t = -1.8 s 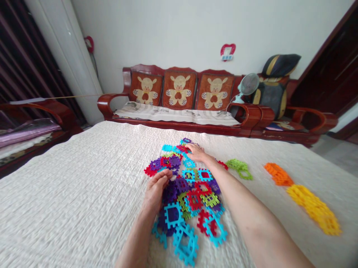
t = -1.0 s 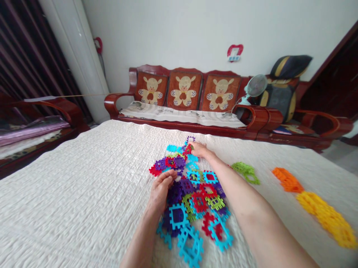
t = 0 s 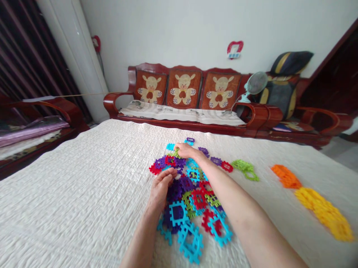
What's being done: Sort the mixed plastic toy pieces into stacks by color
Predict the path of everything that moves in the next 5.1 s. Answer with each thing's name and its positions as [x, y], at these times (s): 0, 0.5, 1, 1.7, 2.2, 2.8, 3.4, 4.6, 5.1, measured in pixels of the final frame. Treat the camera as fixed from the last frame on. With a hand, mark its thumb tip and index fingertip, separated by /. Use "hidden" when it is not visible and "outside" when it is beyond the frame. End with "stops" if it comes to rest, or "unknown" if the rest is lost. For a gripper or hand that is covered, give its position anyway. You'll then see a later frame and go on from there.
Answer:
green plastic square piece: [177, 153] [177, 151] [222, 168] [255, 174] [253, 175] hidden hidden hidden hidden
green plastic square piece: hidden hidden [248, 186] [248, 186] [248, 186] [248, 186] [248, 186] [243, 180] [256, 189]
right hand: [177, 152]/[172, 151] [174, 148]/[174, 144] [228, 171]/[220, 167] [255, 176]/[250, 169] [251, 179]/[252, 168] [249, 177]/[243, 166] [243, 178]/[237, 168] [237, 184]/[233, 171] [224, 177]/[224, 171]

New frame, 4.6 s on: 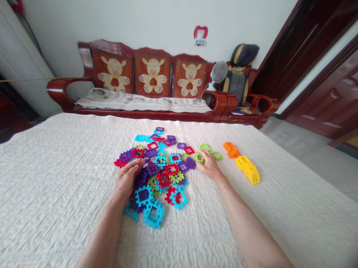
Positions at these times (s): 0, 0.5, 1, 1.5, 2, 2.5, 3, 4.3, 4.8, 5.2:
green plastic square piece: [200, 158] [210, 163] [210, 163] [210, 163] [210, 163] [210, 163] [210, 163] hidden hidden hidden
green plastic square piece: [185, 156] [185, 156] [186, 157] [205, 151] hidden hidden hidden hidden hidden hidden
right hand: [198, 162]/[195, 152] [187, 158]/[188, 153] [188, 158]/[186, 153] [210, 149]/[209, 143] [182, 166]/[182, 159] [176, 183]/[179, 168] [184, 178]/[182, 166] [178, 154]/[176, 146] [167, 165]/[164, 165] [169, 162]/[165, 155]

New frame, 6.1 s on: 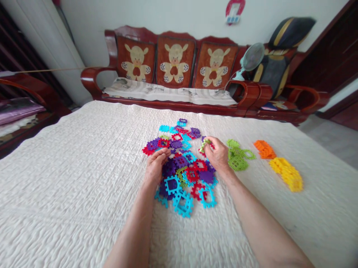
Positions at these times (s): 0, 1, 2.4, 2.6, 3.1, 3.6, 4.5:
green plastic square piece: [181, 174] [181, 174] [183, 167] [184, 160] [205, 150] [216, 146] hidden
blue plastic square frame: hidden hidden hidden hidden [210, 165] [192, 178] [192, 178]
right hand: [206, 144]/[202, 140] [196, 167]/[188, 155] [190, 170]/[180, 166] [189, 162]/[183, 160] [208, 149]/[204, 146] [221, 145]/[218, 141] [191, 192]/[179, 177]

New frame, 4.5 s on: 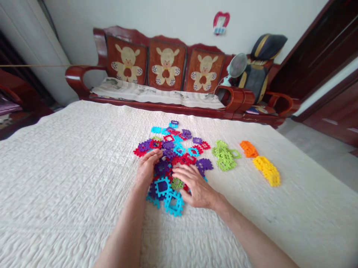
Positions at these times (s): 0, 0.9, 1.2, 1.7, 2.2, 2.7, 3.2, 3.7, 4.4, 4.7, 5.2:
green plastic square piece: [177, 183] [183, 171] [206, 156] [224, 154] hidden hidden hidden hidden hidden hidden hidden
green plastic square piece: [157, 138] [157, 138] [157, 138] [157, 138] [157, 138] [157, 138] [157, 138] [157, 137] [171, 125] [212, 142] [220, 147]
left hand: [159, 154]/[159, 150] [160, 154]/[160, 150] [160, 154]/[159, 150] [160, 154]/[159, 151] [160, 154]/[159, 150] [158, 153]/[158, 149] [139, 154]/[135, 148] [144, 155]/[141, 148] [145, 155]/[144, 148] stops
right hand: [183, 191]/[172, 177] [191, 172]/[182, 169] [211, 156]/[206, 151] [224, 155]/[223, 148] [216, 160]/[216, 153] [217, 156]/[216, 152] [162, 136]/[161, 136] [159, 136]/[159, 135] [174, 125]/[173, 121] [217, 140]/[214, 137] [230, 151]/[228, 148]

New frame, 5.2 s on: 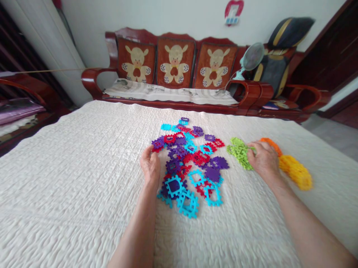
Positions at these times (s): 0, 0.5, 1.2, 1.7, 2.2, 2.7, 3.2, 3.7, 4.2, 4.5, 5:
right hand: [249, 149]/[245, 146] [191, 187]/[182, 180] [188, 189]/[183, 174] [189, 188]/[183, 177] [230, 176]/[223, 169] [233, 170]/[225, 166] [232, 170]/[224, 167] [230, 171]/[224, 166] [219, 179]/[215, 169] [221, 178]/[217, 168] [221, 175]/[219, 165]

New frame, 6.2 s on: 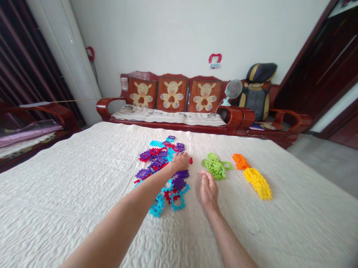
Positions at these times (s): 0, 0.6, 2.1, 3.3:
pile of mixed plastic pieces: [164, 170] [164, 170] [157, 165] [153, 168]
left hand: [189, 163]/[189, 161] [192, 170]/[190, 167] [176, 199]/[178, 189] [193, 171]/[199, 173]
right hand: [204, 174]/[200, 172] [203, 175]/[199, 172] [202, 175]/[198, 172] [210, 165]/[207, 159]

